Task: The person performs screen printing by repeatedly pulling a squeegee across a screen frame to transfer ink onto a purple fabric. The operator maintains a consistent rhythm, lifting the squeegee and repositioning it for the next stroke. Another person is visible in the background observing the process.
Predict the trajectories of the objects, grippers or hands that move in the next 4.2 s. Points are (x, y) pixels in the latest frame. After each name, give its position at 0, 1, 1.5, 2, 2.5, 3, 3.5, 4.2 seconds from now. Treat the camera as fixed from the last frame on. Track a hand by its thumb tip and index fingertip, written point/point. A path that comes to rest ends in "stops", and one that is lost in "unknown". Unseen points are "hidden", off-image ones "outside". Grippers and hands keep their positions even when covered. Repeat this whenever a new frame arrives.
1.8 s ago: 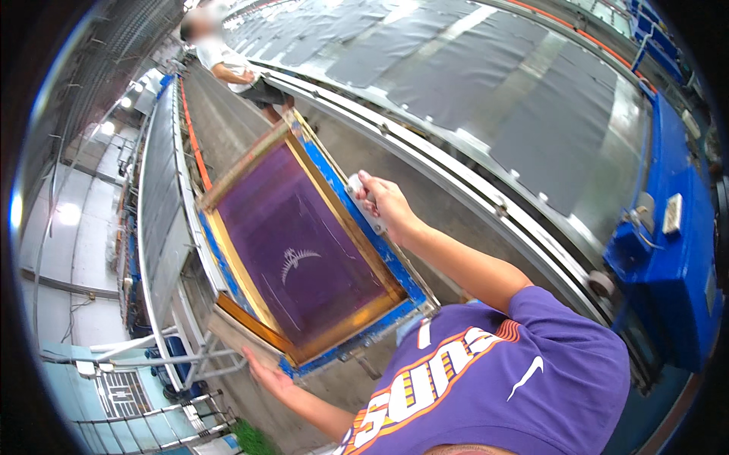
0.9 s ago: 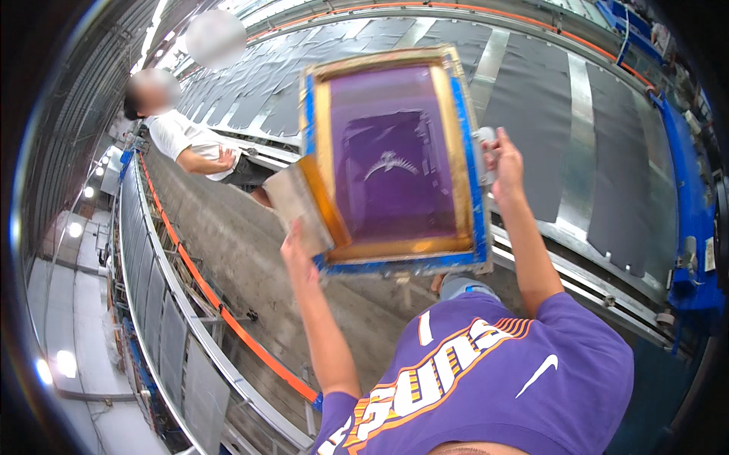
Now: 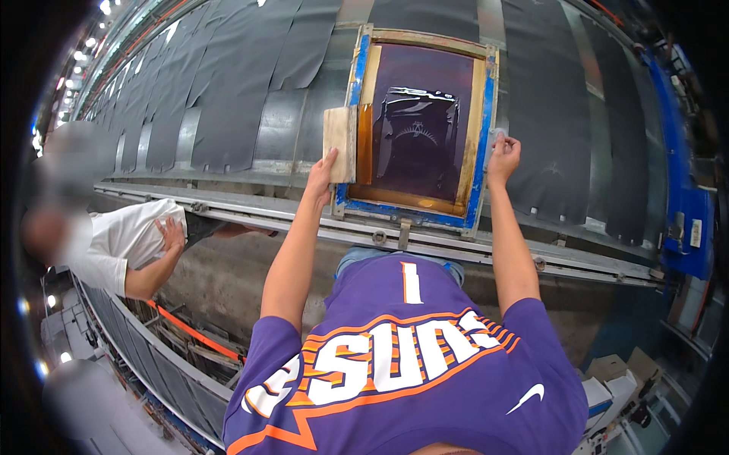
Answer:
wooden screen printing frame with blue tape: (418, 123) (410, 122) (410, 122) (410, 122) (410, 122) (406, 119) (405, 117) (400, 138)
wooden-handled squeegee: (345, 144) (344, 147) (349, 152) (417, 175) (398, 190) (368, 165) (385, 168) (408, 120)
left hand: (335, 148)/(342, 155) (344, 169)/(335, 161) (352, 178)/(340, 171) (390, 181)/(399, 168) (376, 183)/(390, 176) (344, 189)/(349, 167) (350, 184)/(363, 161) (377, 123)/(393, 107)
right hand: (500, 132)/(502, 139) (499, 163)/(518, 156) unknown

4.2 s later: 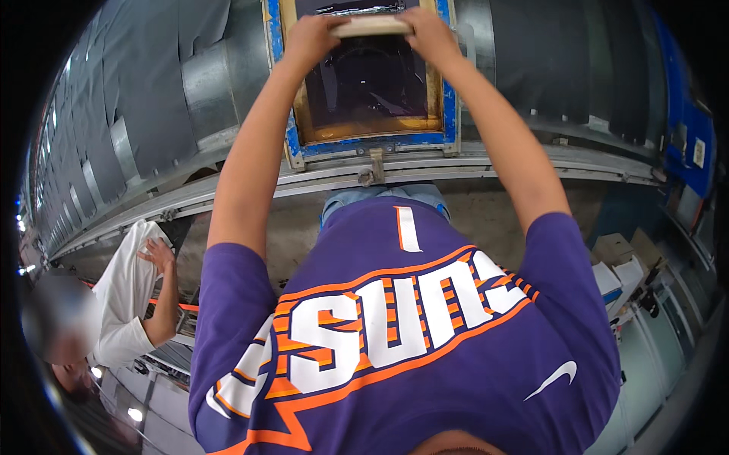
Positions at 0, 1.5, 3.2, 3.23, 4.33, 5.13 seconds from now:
wooden screen printing frame with blue tape: (367, 48) (374, 24) (608, 78) (608, 78) (625, 91) (625, 91)
wooden-handled squeegee: (370, 26) (386, 106) (622, 134) (622, 134) (619, 130) (616, 133)
left hand: (334, 38)/(348, 17) (353, 131)/(366, 107) (609, 143)/(621, 130) (608, 145)/(621, 132) (605, 123)/(614, 117) (603, 132)/(612, 123)
right hand: (408, 33)/(396, 14) (469, 12)/(466, 9) (646, 88)/(642, 83) (646, 88)/(642, 83) (628, 136)/(629, 125) (636, 106)/(640, 97)

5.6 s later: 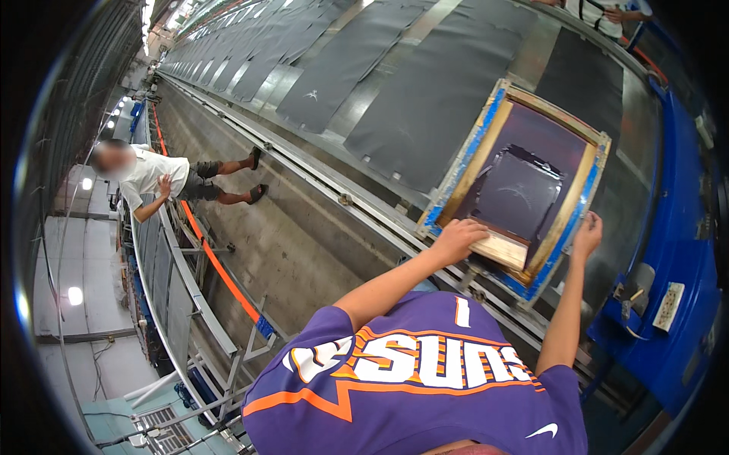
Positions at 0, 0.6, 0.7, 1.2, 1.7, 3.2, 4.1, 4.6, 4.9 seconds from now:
wooden screen printing frame with blue tape: (522, 188) (429, 136) (430, 141) (427, 137) (427, 137) (358, 99) (331, 101) (323, 95) (323, 95)
wooden-handled squeegee: (497, 248) (395, 187) (395, 188) (428, 143) (412, 160) (325, 136) (305, 141) (334, 103) (311, 132)
left hand: (467, 246)/(487, 234) (373, 187)/(388, 176) (370, 187)/(385, 175) (402, 140)/(415, 135) (390, 152)/(406, 146) (311, 142)/(320, 130) (291, 142)/(301, 134) (321, 102)/(330, 97) (297, 131)/(307, 126)
right hand: (589, 212)/(589, 212) (492, 160)/(496, 160) (491, 160)/(494, 160) (460, 148)/(471, 138) (433, 174)/(435, 161) (411, 99)/(414, 99) (379, 108)/(383, 109) (344, 111)/(345, 102) (326, 134)/(335, 125)

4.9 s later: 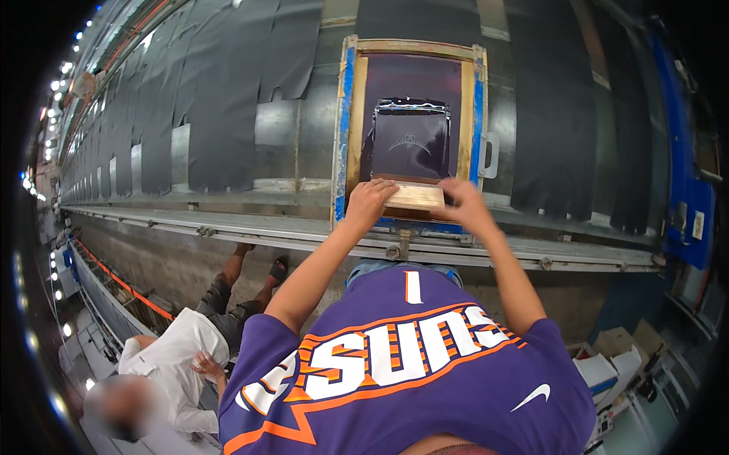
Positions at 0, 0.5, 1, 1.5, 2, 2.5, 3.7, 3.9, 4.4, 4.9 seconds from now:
wooden screen printing frame with blue tape: (411, 131) (408, 128) (245, 133) (237, 137) (227, 137) (227, 137) (182, 146) (165, 151) (169, 152) (157, 153)
wooden-handled squeegee: (410, 193) (403, 198) (244, 185) (227, 208) (226, 128) (226, 131) (184, 188) (170, 190) (169, 198) (168, 156)
left hand: (381, 198)/(395, 185) (374, 212)/(386, 192) (233, 202)/(233, 184) (213, 211)/(218, 200) (213, 135)/(220, 126) (212, 141)/(218, 129) (177, 199)/(176, 186) (164, 199)/(163, 187) (161, 201)/(164, 193) (161, 164)/(163, 154)
right hand: (449, 192)/(454, 175) (489, 109)/(490, 109) (296, 111)/(303, 110) (283, 116)/(288, 114) (239, 134)/(238, 121) (242, 137)/(234, 127) (211, 125)/(216, 123) (190, 134)/(195, 133) (193, 138)/(198, 135) (176, 162)/(172, 151)

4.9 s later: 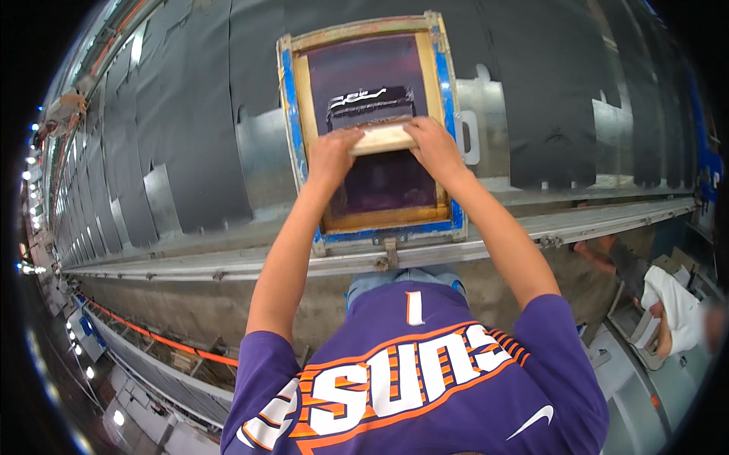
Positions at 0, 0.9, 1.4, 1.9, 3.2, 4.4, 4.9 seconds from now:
wooden screen printing frame with blue tape: (375, 127) (375, 127) (321, 136) (212, 170) (214, 165) (155, 191) (152, 197)
wooden-handled squeegee: (382, 136) (383, 191) (346, 206) (234, 226) (212, 155) (169, 236) (160, 254)
left hand: (347, 152)/(361, 133) (354, 207)/(368, 185) (322, 228)/(325, 203) (226, 243)/(222, 226) (199, 171)/(205, 156) (167, 249)/(161, 236) (156, 260)/(153, 250)
right hand: (411, 147)/(405, 126) (438, 150)/(445, 131) (413, 93)/(415, 90) (269, 135)/(273, 132) (232, 161)/(222, 148) (174, 169)/(177, 165) (166, 180)/(170, 176)

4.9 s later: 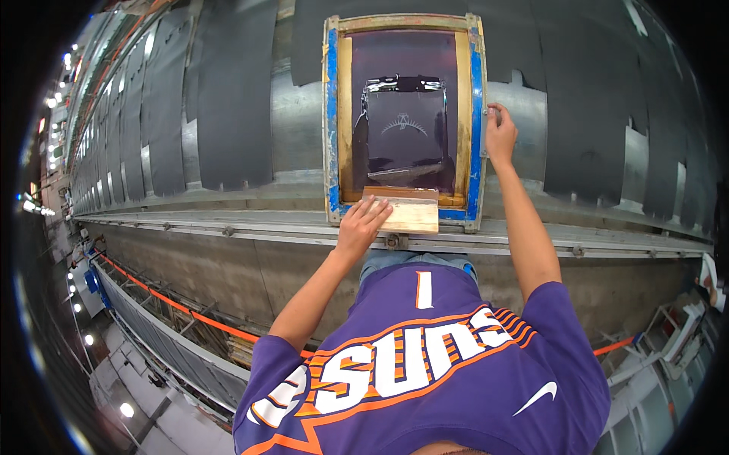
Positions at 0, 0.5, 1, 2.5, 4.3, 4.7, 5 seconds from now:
wooden screen printing frame with blue tape: (403, 116) (403, 113) (403, 113) (252, 131) (242, 133) (229, 133) (184, 148)
wooden-handled squeegee: (402, 212) (410, 110) (413, 99) (255, 189) (250, 181) (234, 189) (191, 191)
left hand: (376, 220)/(391, 202) (380, 118)/(394, 105) (379, 110)/(394, 96) (243, 208)/(242, 188) (234, 192)/(239, 176) (224, 202)/(222, 185) (186, 204)/(184, 190)
right hand: (491, 109)/(490, 107) (437, 127)/(436, 107) (443, 114)/(437, 95) (303, 107)/(308, 105) (279, 148)/(288, 130) (269, 101)/(276, 98) (208, 127)/(214, 124)

